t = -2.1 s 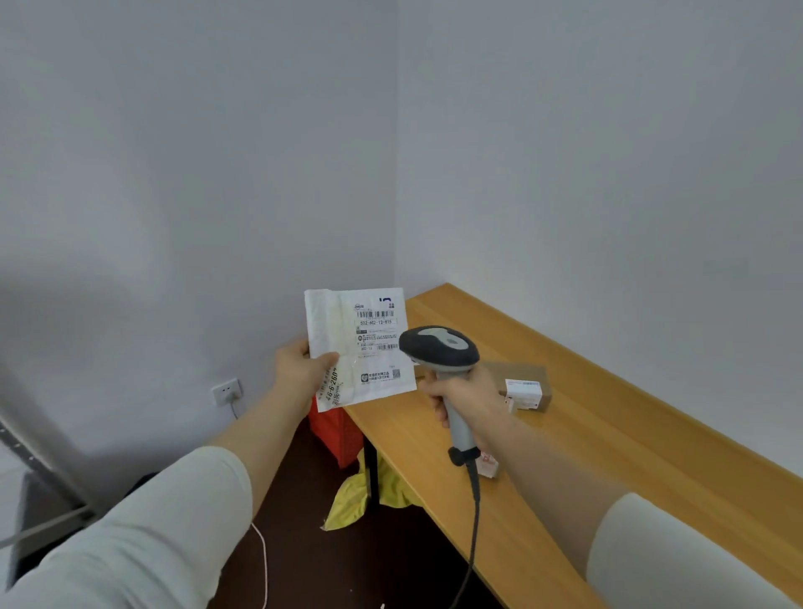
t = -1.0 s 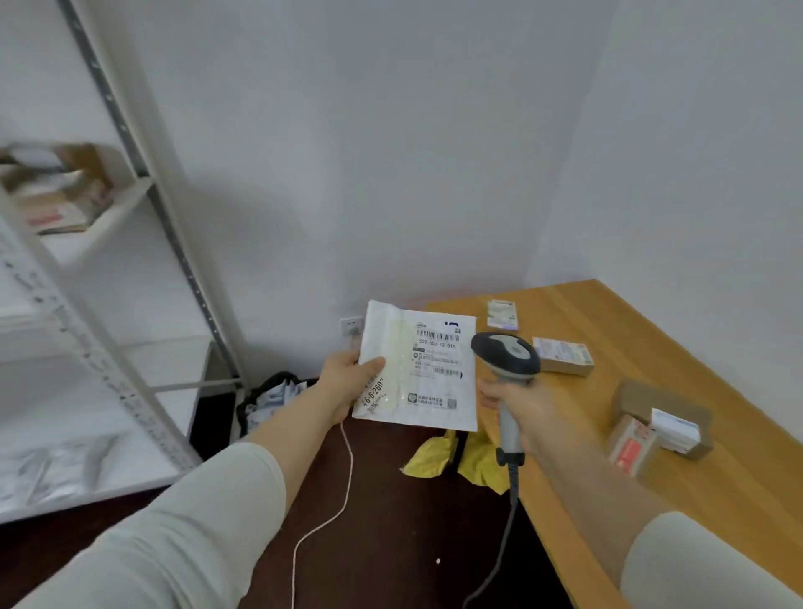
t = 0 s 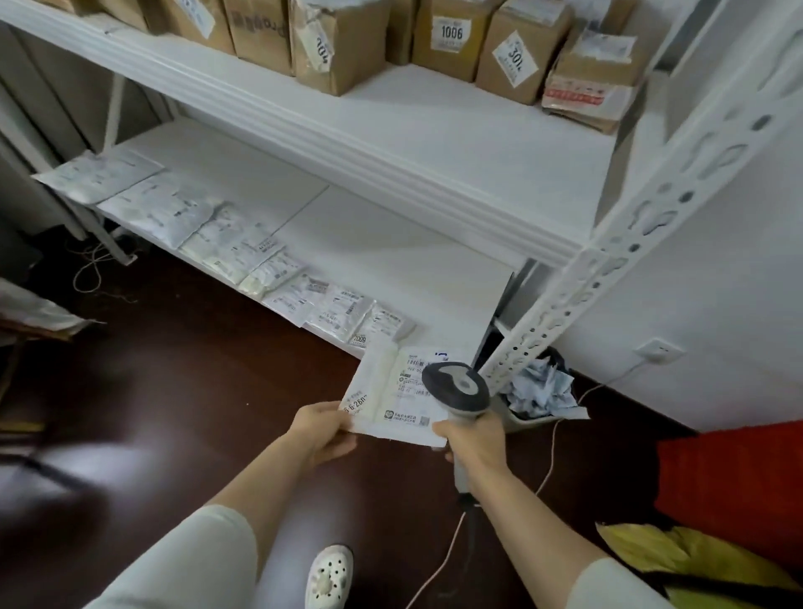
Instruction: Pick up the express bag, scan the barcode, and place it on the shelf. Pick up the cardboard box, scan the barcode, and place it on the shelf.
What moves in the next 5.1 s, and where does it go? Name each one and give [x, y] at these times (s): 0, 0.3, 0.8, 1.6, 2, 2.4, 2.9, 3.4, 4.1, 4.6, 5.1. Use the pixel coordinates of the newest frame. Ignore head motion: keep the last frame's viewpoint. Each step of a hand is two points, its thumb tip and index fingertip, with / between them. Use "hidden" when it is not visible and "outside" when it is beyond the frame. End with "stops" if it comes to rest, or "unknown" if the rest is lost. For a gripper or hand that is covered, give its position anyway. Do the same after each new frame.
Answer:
gray and black barcode scanner: [462, 417] [450, 371] [440, 377] [468, 408] [641, 515] outside hidden hidden hidden hidden hidden
white express bag: [401, 394] [409, 366] [426, 363] [428, 362] [428, 362] [428, 362] hidden hidden hidden hidden hidden
left hand: [346, 433]/[358, 417] [366, 386]/[362, 374] [393, 382]/[397, 376] [403, 388]/[411, 374] [536, 446]/[547, 445] outside outside outside outside unknown
right hand: [437, 432]/[443, 425] [436, 389]/[438, 384] [427, 393]/[432, 386] [442, 422]/[448, 413] [591, 503]/[603, 508] outside unknown

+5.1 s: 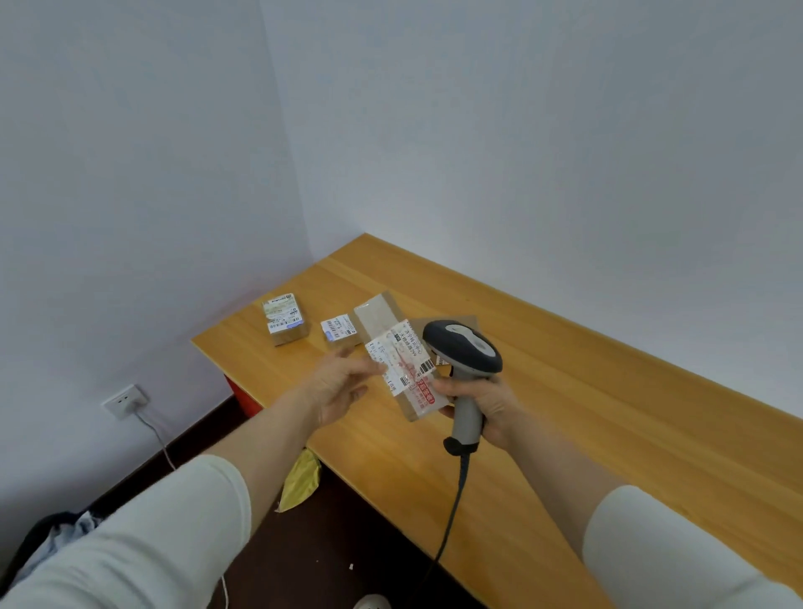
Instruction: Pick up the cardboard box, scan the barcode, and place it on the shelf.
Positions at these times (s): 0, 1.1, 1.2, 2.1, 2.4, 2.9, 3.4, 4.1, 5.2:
gray and black barcode scanner: [468, 380] [446, 389] [447, 387] [441, 386] [442, 385] [441, 387] [428, 385] [22, 596] outside
long cardboard box with red-printed tape: [400, 357] [364, 332] [361, 332] [351, 336] [349, 337] [344, 338] [322, 362] outside hidden
left hand: [391, 377]/[372, 345] [333, 352]/[330, 319] [330, 353]/[327, 319] [318, 355]/[318, 321] [314, 355]/[317, 321] [308, 355]/[311, 321] [300, 389]/[280, 358] outside unknown
right hand: [428, 393]/[437, 375] [410, 402]/[423, 401] [410, 401]/[425, 400] [406, 402]/[421, 401] [407, 402]/[422, 399] [406, 403]/[421, 401] [390, 397]/[398, 391] outside outside

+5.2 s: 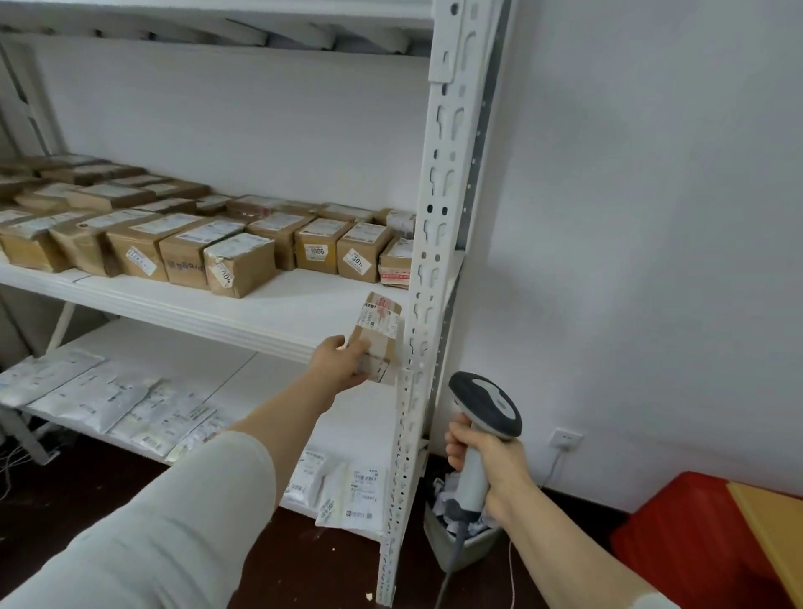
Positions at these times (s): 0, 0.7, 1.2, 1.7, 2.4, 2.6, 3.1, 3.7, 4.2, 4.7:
gray and black barcode scanner: [481, 439] [486, 437] [603, 547] outside outside outside outside outside outside outside
long cardboard box with red-printed tape: [376, 337] [402, 310] [397, 316] stops
brown cardboard box with blue and white label: outside outside outside outside outside outside outside outside outside [610, 443]
left hand: [365, 342]/[355, 346] [388, 309]/[371, 306] [416, 399]/[382, 376] outside outside outside outside outside [779, 546]/[734, 528] [585, 459]/[569, 454]
right hand: [447, 432]/[452, 426] [457, 426]/[461, 425] [563, 518]/[568, 519] outside outside outside outside outside outside outside

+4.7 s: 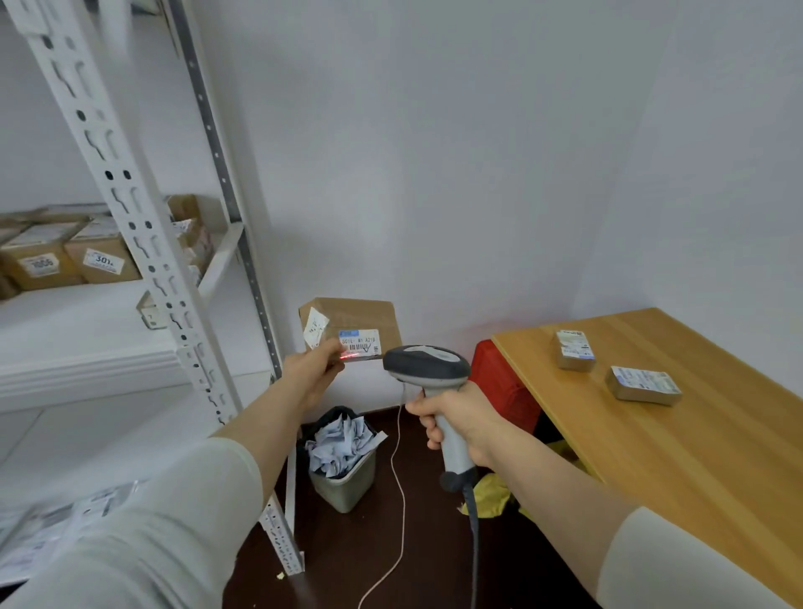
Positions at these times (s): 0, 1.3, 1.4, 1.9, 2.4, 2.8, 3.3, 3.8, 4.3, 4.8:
gray and black barcode scanner: [440, 399] [239, 436] [236, 425] [221, 385] [237, 385] [273, 387] [467, 428] [729, 486] [778, 460] outside
brown cardboard box with blue and white label: [351, 330] [51, 416] [51, 394] [101, 317] [128, 294] [112, 292] [119, 296] stops
small cardboard box with white shipping label: [644, 384] [644, 384] [644, 384] [644, 384] [644, 384] [644, 384] [644, 384] [644, 384] [644, 387] [717, 491]
left hand: [343, 352]/[336, 354] outside outside [85, 274]/[53, 305] [85, 315]/[86, 282] [111, 325]/[77, 302] [321, 392]/[278, 382] [600, 400]/[570, 371] [654, 396]/[637, 357] [706, 475]/[772, 470]
right hand: [406, 411]/[420, 411] [202, 459]/[205, 456] [200, 447]/[200, 443] [193, 399]/[193, 396] [210, 396]/[210, 395] [245, 398]/[250, 397] [434, 433]/[440, 427] [684, 476]/[696, 477] [741, 450]/[746, 451] [766, 485]/[773, 499]

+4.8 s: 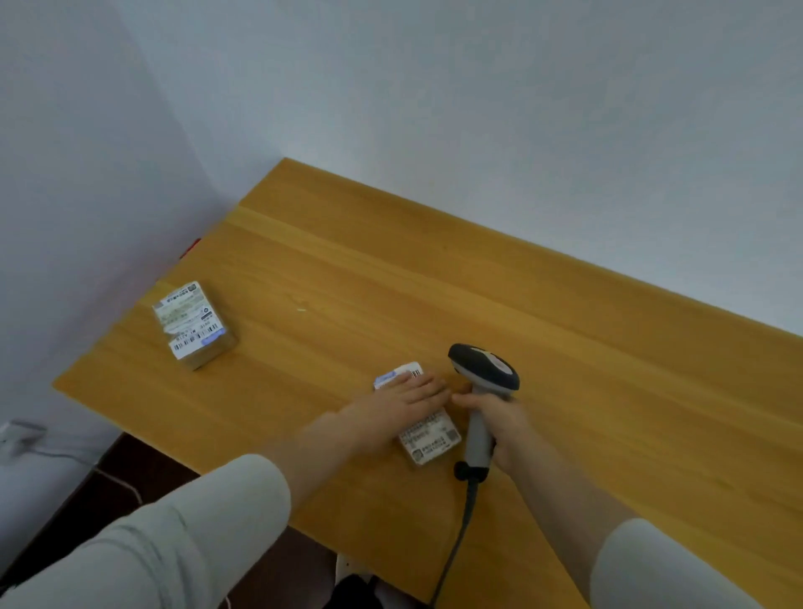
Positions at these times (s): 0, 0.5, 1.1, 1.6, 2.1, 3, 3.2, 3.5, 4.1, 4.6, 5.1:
gray and black barcode scanner: [483, 402] [455, 496] outside hidden hidden hidden hidden hidden hidden hidden hidden
small cardboard box with white shipping label: [417, 414] [366, 477] outside outside outside hidden hidden hidden hidden hidden hidden
left hand: [399, 419]/[446, 371] [374, 520]/[346, 489] outside outside outside unknown
right hand: [447, 398]/[458, 399] [410, 513]/[414, 492] outside unknown

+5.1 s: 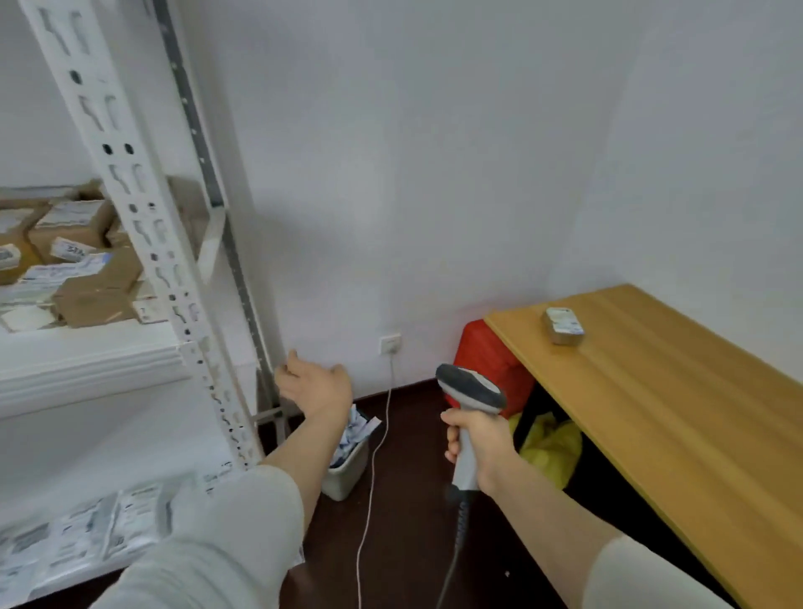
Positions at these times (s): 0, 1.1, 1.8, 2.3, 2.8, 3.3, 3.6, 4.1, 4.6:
gray and black barcode scanner: [470, 419] [636, 371] [640, 383] [631, 381] [603, 415] [529, 408] [403, 403] [142, 430] [75, 397]
small cardboard box with yellowish wrinkled label: [563, 325] [562, 332] [595, 387] [557, 360] [483, 364] [419, 357] [295, 374] outside outside
left hand: [328, 371]/[287, 356] [556, 321]/[588, 314] [598, 368]/[588, 368] [561, 363]/[553, 351] [494, 379]/[478, 367] [424, 372]/[406, 362] [274, 375]/[271, 374] outside outside
right hand: [441, 421]/[448, 424] [615, 367]/[619, 368] [619, 366]/[621, 376] [603, 370]/[608, 380] [561, 412]/[581, 421] [490, 409]/[503, 415] [368, 417]/[378, 419] [101, 454]/[103, 452] [40, 411]/[41, 408]

